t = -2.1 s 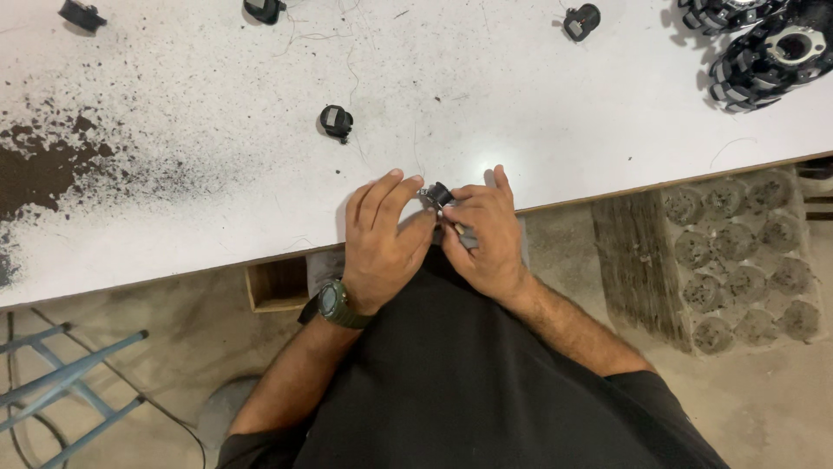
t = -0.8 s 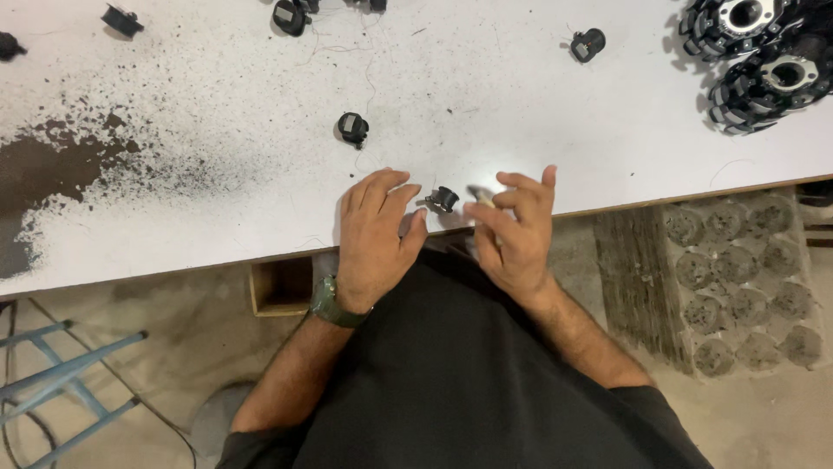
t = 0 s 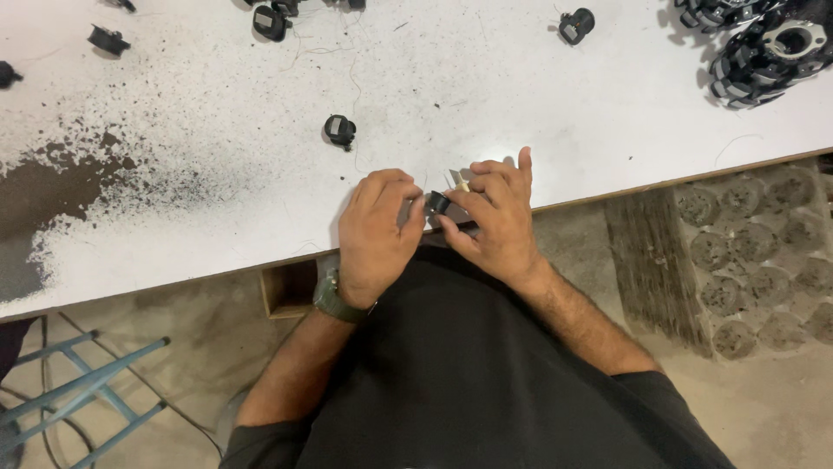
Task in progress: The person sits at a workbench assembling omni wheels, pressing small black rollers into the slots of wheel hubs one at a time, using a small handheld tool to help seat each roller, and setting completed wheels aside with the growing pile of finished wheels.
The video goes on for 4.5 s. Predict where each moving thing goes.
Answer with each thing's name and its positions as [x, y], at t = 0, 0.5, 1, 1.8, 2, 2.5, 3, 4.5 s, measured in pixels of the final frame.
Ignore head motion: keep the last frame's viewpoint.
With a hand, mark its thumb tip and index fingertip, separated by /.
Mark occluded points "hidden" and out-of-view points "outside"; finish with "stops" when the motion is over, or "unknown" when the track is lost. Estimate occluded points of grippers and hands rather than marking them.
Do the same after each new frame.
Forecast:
small blade tool with pale handle: [459, 181] [457, 230] [484, 192] [443, 171] [459, 169] [463, 173] [461, 224] hidden
small black roller: [437, 203] [438, 201] [457, 165] outside stops
small black roller: [338, 129] [338, 129] [338, 129] [415, 187] [437, 191] [441, 192] [440, 192] [435, 194]
left hand: [419, 205]/[413, 194] [426, 215]/[417, 212] [422, 211]/[419, 202] [425, 192]/[420, 159] [388, 196]/[385, 181] [425, 208]/[427, 193] [425, 213]/[422, 201] [423, 212]/[421, 204]
right hand: [442, 218]/[448, 197] [446, 227]/[448, 215] [472, 184]/[467, 172] [435, 219]/[435, 184] [441, 210]/[451, 182] [443, 211]/[457, 186] [450, 222]/[452, 210] [445, 219]/[442, 213]

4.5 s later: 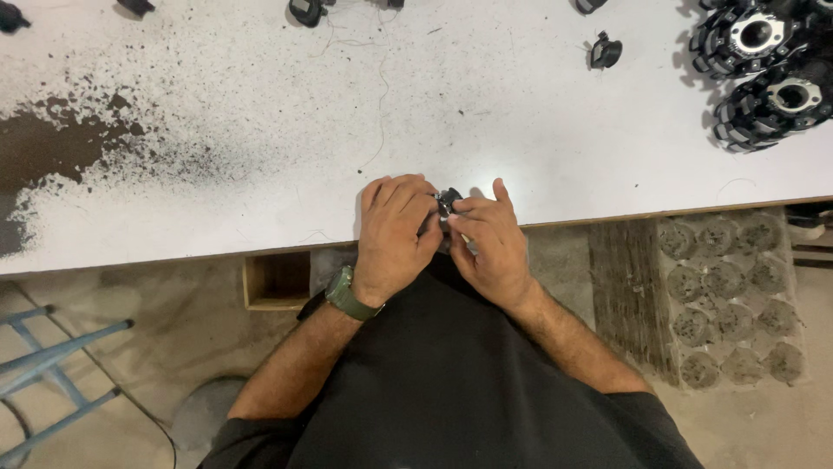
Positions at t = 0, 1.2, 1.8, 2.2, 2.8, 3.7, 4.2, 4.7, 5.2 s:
small blade tool with pale handle: hidden [462, 183] [456, 187] [459, 184] [468, 235] [393, 229] [486, 197] [522, 179] [460, 184]
small black roller: hidden hidden hidden hidden hidden hidden hidden [390, 173] [446, 208]
left hand: [434, 217]/[433, 209] [421, 214]/[417, 197] [433, 214]/[434, 203] [420, 209]/[415, 205] [442, 213]/[430, 211] outside [435, 171]/[432, 118] [404, 183]/[393, 152] [440, 225]/[451, 201]
right hand: [453, 226]/[453, 220] [439, 220]/[453, 196] [439, 226]/[449, 201] [442, 223]/[453, 200] [456, 227]/[458, 219] [389, 241]/[387, 231] [484, 206]/[487, 197] [516, 194]/[524, 181] [449, 227]/[451, 191]

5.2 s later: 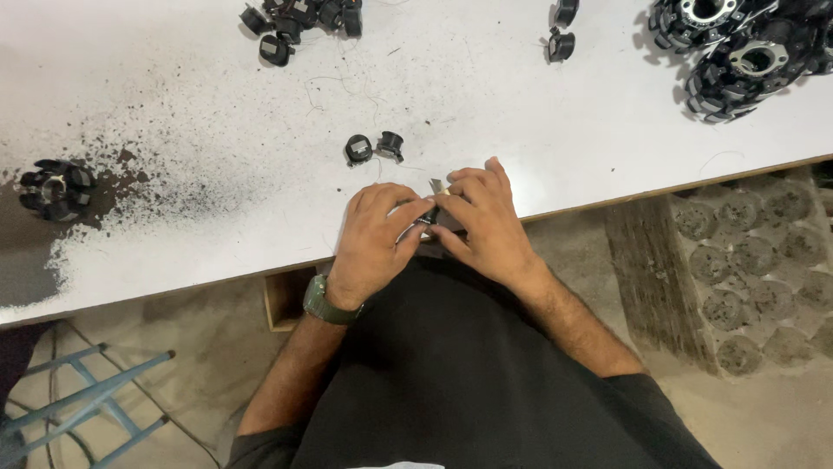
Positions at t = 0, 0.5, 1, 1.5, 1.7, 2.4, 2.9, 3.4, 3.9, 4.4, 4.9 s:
small blade tool with pale handle: [439, 189] [456, 186] [458, 245] [459, 248] [458, 246] [456, 213] [455, 189] [454, 200] [456, 199] [456, 246] [474, 210]
small black roller: [427, 214] [433, 212] [436, 214] [436, 214] [435, 213] [431, 211] [434, 212] [435, 218] [435, 221] [437, 218] [454, 173]
left hand: [423, 231]/[428, 206] [422, 233]/[416, 219] [424, 230]/[419, 218] [428, 231]/[427, 227] [424, 231]/[422, 224] [418, 232]/[416, 224] [423, 229]/[416, 219] [417, 236]/[417, 229] [413, 229]/[408, 221] [426, 232]/[416, 228] [431, 218]/[424, 215]
right hand: [435, 232]/[431, 197] [443, 235]/[447, 202] [448, 242]/[450, 231] [446, 241]/[446, 232] [448, 239]/[449, 233] [443, 234]/[440, 225] [442, 227]/[445, 202] [439, 236]/[446, 214] [441, 237]/[448, 214] [447, 241]/[447, 231] [462, 194]/[456, 184]

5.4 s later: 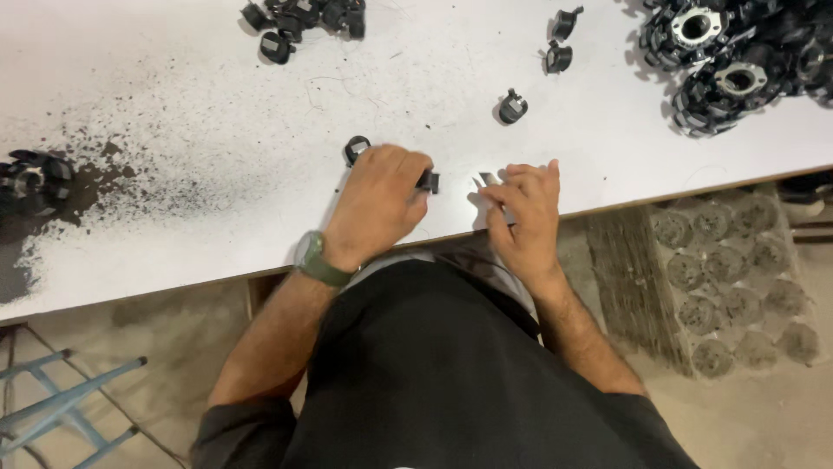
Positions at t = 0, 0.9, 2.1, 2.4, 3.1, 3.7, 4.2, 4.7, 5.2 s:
small blade tool with pale handle: [489, 181] [454, 196] [447, 253] [439, 247] [455, 219] [445, 204] [445, 209] stops
small black roller: [427, 181] [426, 220] [429, 219] [426, 218] [430, 219] [427, 222] [429, 225] [422, 233] [421, 230]
left hand: [418, 194]/[426, 169] [413, 239]/[411, 228] [421, 234]/[417, 226] [415, 234]/[412, 226] [391, 227]/[389, 212] [401, 220]/[399, 212] [407, 233]/[405, 224] [405, 227]/[404, 222] [399, 236]/[400, 232]
right hand: [490, 204]/[482, 192] [436, 238]/[442, 215] [439, 248]/[441, 240] [437, 250]/[438, 246] [456, 234]/[445, 226] [430, 238]/[435, 213] [429, 243]/[437, 217] [424, 251]/[427, 225] [423, 250]/[429, 224]

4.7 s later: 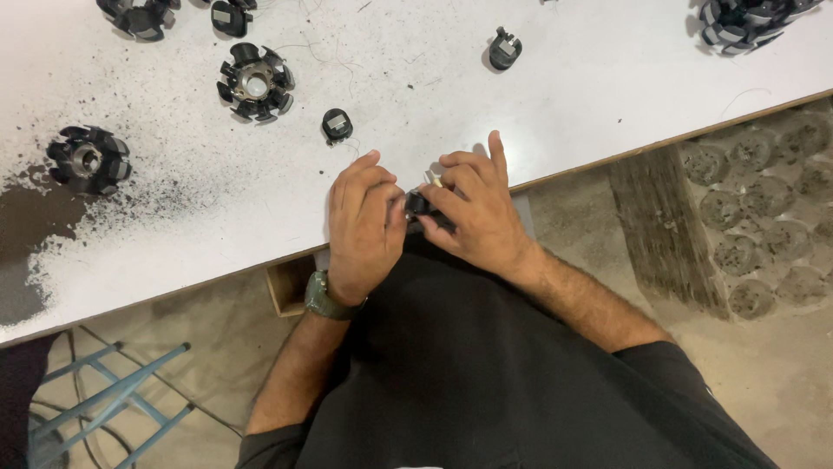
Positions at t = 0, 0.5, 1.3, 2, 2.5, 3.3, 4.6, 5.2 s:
small blade tool with pale handle: [435, 179] [436, 176] [431, 176] [442, 170] [439, 172] [446, 166] [454, 215] [459, 217]
small black roller: [418, 203] [416, 201] [416, 200] [419, 199] [421, 196] [423, 192] [429, 187] [431, 186]
right hand: [424, 221]/[424, 193] [422, 220]/[425, 192] [420, 221]/[422, 192] [426, 215]/[430, 190] [428, 213]/[431, 187] [437, 206]/[434, 181] [444, 209]/[444, 202] [447, 207]/[444, 203]

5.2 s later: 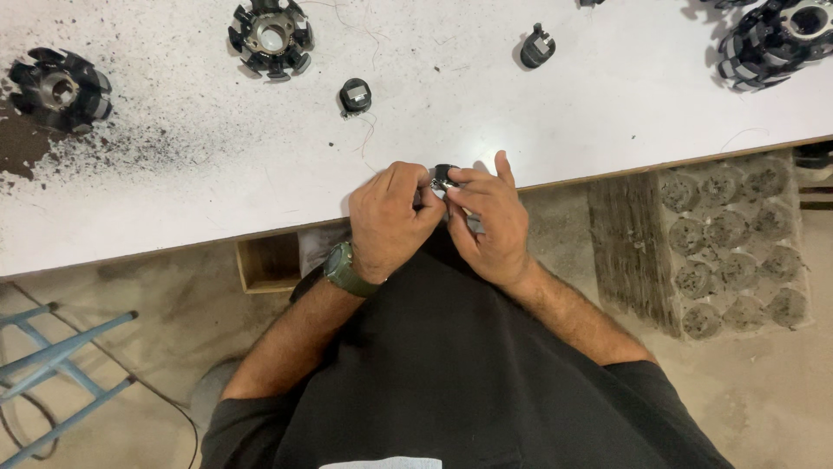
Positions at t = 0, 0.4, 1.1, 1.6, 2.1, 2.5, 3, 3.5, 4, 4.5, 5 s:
small blade tool with pale handle: [465, 212] [529, 111] [451, 150] [455, 155] [470, 176] [458, 210] [458, 210] [462, 184] [467, 157] [455, 158] [453, 160]
small black roller: [442, 177] [497, 91] [531, 34] stops
small black roller: [354, 96] [354, 96] [432, 169] [435, 172] [438, 174] [438, 174] [437, 175] [435, 174] [434, 173] [433, 181] [433, 184]
left hand: [423, 184]/[420, 181] [375, 130]/[352, 111] [400, 188]/[419, 153] [414, 193]/[417, 180] [424, 191]/[417, 181] [423, 194]/[422, 182] [422, 191]/[421, 185] [422, 192]/[422, 185] [417, 192]/[411, 181] [414, 192]/[412, 180] [420, 187]/[417, 176]
right hand: [452, 200]/[452, 196] [521, 120]/[527, 110] [430, 190]/[442, 156] [431, 190]/[448, 162] [454, 198]/[457, 186] [447, 203]/[452, 197] [445, 204]/[450, 198] [445, 202]/[444, 201] [458, 188]/[453, 169] [433, 197]/[441, 172] [434, 199]/[442, 177]

